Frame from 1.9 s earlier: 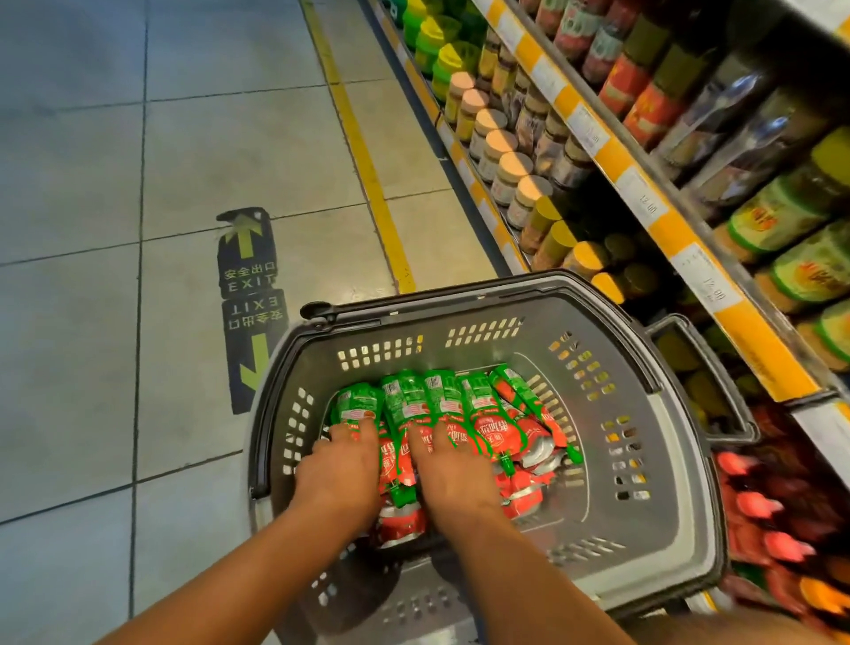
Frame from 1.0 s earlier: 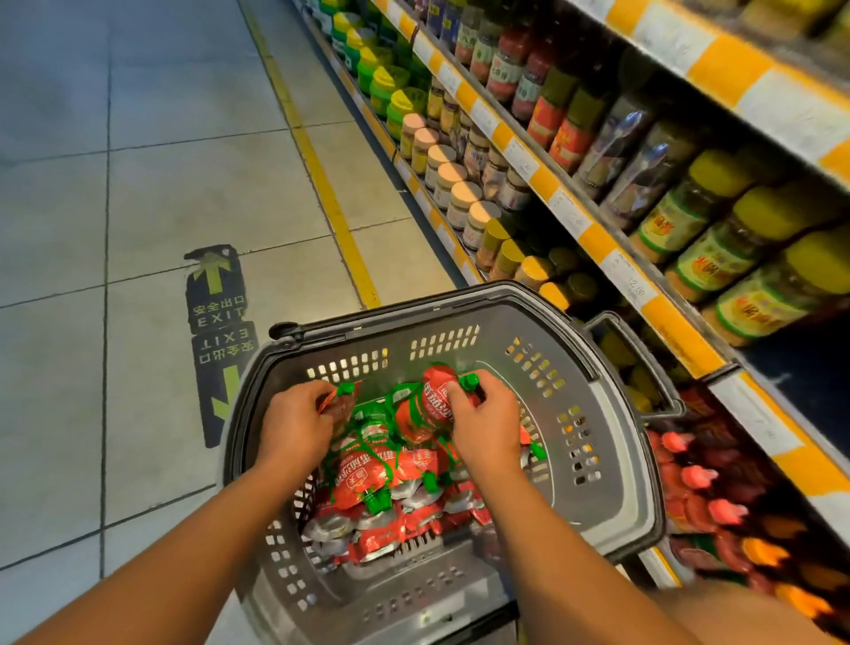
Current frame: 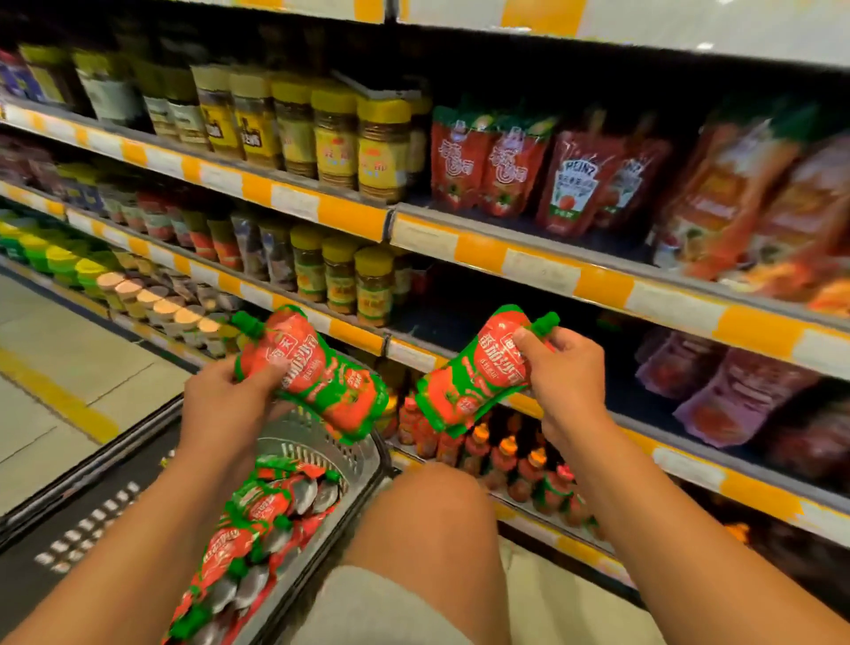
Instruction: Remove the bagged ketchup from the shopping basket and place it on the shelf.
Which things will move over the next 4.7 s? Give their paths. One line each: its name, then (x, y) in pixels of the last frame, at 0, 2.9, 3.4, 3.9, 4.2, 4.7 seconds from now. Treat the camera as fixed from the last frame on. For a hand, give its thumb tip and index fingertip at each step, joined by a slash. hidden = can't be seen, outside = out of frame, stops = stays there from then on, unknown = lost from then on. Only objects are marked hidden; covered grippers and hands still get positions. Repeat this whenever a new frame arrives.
red and green ketchup pouch: (316, 372) (581, 296) (583, 296) (570, 311) stops
red and green ketchup pouch: (481, 372) hidden hidden (608, 322) stops
left hand: (284, 363)/(284, 365) (569, 308)/(567, 300) (575, 306)/(570, 300) (554, 303)/(549, 294) (511, 338)/(510, 317) (275, 433)/(278, 405)

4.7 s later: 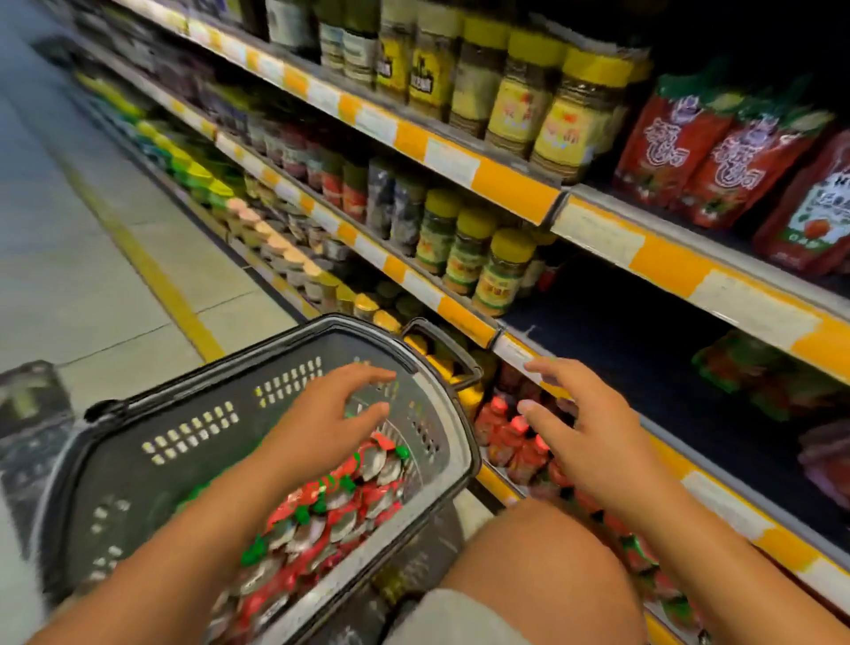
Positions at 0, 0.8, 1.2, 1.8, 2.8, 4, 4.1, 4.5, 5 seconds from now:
red and green ketchup pouch: hidden (187, 511) (187, 511) (187, 508) (200, 475) (604, 378) (640, 383) (706, 388) (729, 391)
red and green ketchup pouch: hidden (282, 472) (282, 472) (281, 462) (309, 449) (799, 446) (814, 455) outside (827, 450)
left hand: (390, 404)/(398, 375) (239, 543)/(236, 520) (256, 563)/(242, 514) (216, 546)/(230, 496) (181, 458)/(185, 443) (571, 344)/(567, 345) (609, 348)/(604, 349) (686, 344)/(683, 342) (739, 351)/(728, 321)
right hand: (521, 402)/(520, 364) (318, 498)/(310, 471) (299, 511)/(280, 487) (318, 486)/(299, 462) (322, 425)/(333, 433) outside outside outside outside

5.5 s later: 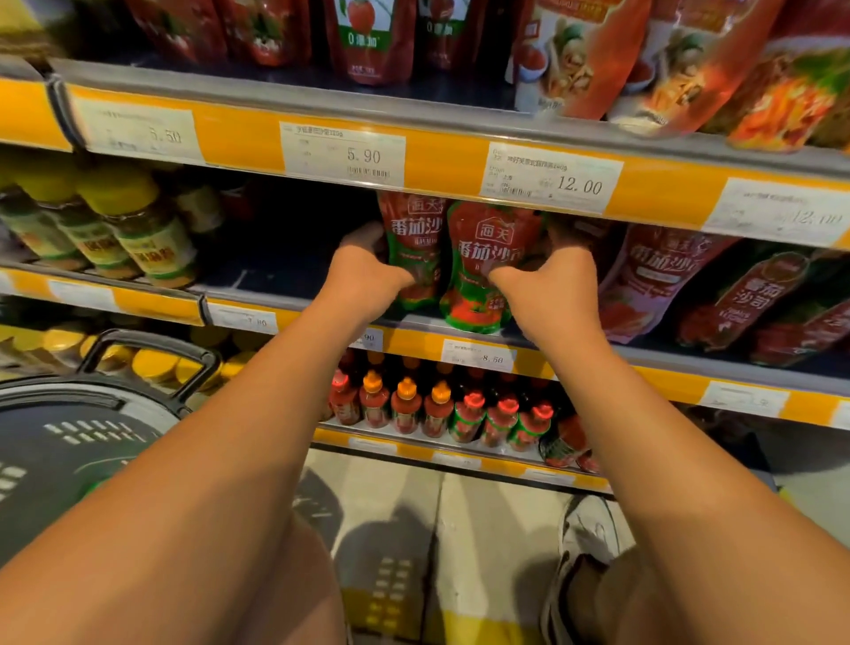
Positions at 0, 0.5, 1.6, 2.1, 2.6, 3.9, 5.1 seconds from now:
red and green ketchup pouch: (414, 246) (416, 238) (444, 221) stops
red and green ketchup pouch: (486, 263) (488, 252) hidden hidden (496, 232) stops
left hand: (423, 275)/(414, 238) (419, 258)/(406, 227) (437, 216)/(426, 192) (442, 212)/(432, 190) (432, 212)/(424, 194) outside outside
right hand: (488, 265)/(515, 279) (478, 293)/(504, 313) unknown

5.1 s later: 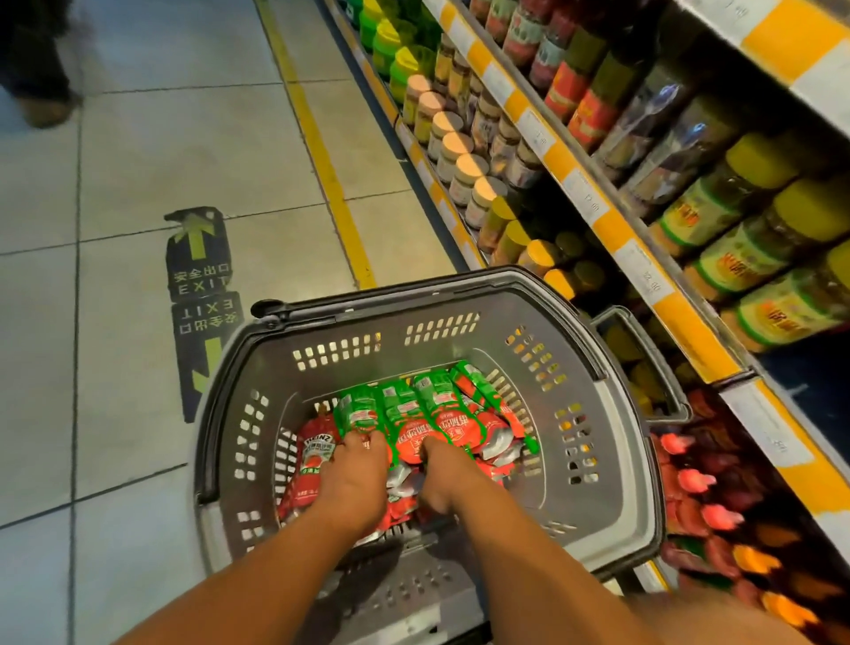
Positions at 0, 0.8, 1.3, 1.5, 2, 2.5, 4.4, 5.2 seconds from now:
red and green ketchup pouch: (361, 420) (364, 408) (372, 401) (393, 391) (551, 359) outside outside outside
red and green ketchup pouch: (409, 422) (413, 404) (442, 414) (481, 416) (726, 437) outside outside outside
left hand: (368, 490)/(374, 445) (358, 419)/(353, 414) (365, 377)/(361, 363) (376, 360)/(371, 342) (529, 302)/(530, 294) outside outside outside
right hand: (421, 484)/(423, 465) (423, 413)/(423, 399) (480, 392)/(484, 395) (529, 389)/(537, 409) outside outside outside unknown

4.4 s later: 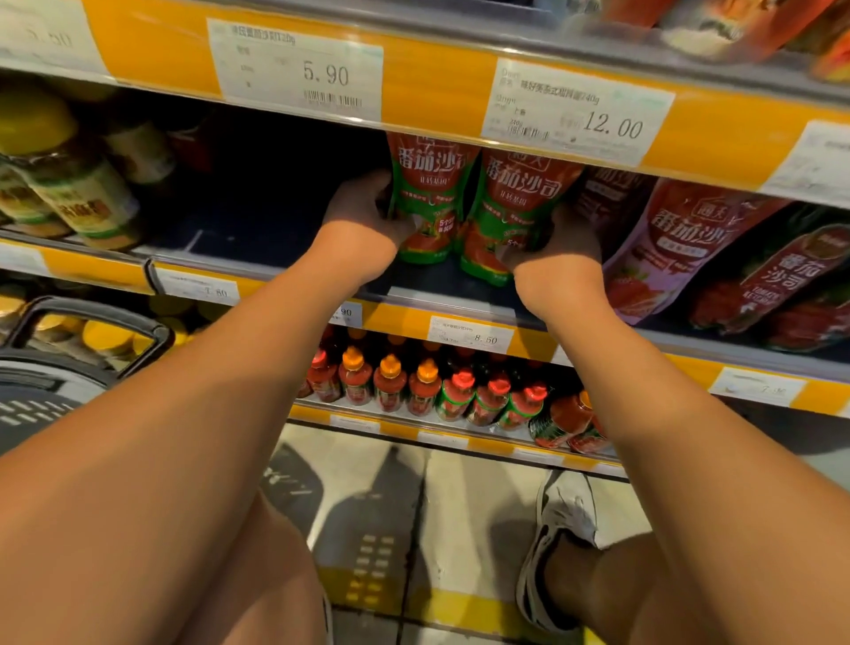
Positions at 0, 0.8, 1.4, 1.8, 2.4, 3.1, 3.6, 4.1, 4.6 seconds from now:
red and green ketchup pouch: hidden hidden hidden hidden (73, 530) (73, 530) (70, 528) (23, 533) (38, 518)
left hand: (423, 220)/(407, 181) (429, 200)/(420, 167) (411, 187)/(394, 152) (356, 233)/(350, 215) outside (28, 596)/(25, 567) (82, 568)/(46, 531) outside outside

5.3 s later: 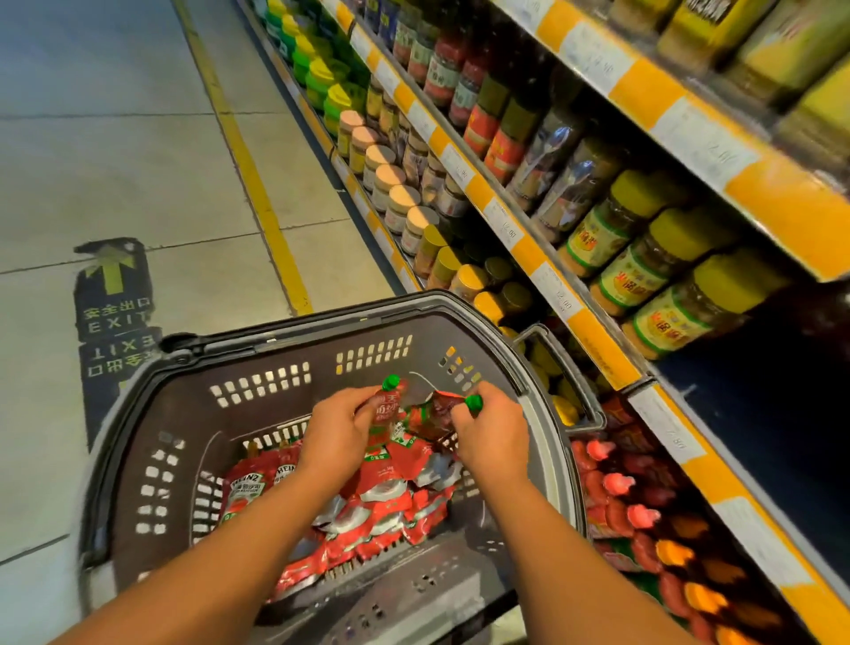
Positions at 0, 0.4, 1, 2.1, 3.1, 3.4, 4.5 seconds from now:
red and green ketchup pouch: (381, 416) (418, 410) (776, 525) outside outside outside outside
red and green ketchup pouch: (432, 416) (497, 416) outside outside outside outside outside
left hand: (376, 398)/(383, 389) (400, 377)/(416, 384) (775, 443)/(794, 485) outside outside outside outside
right hand: (464, 405)/(474, 413) (539, 394)/(543, 418) outside outside outside outside outside

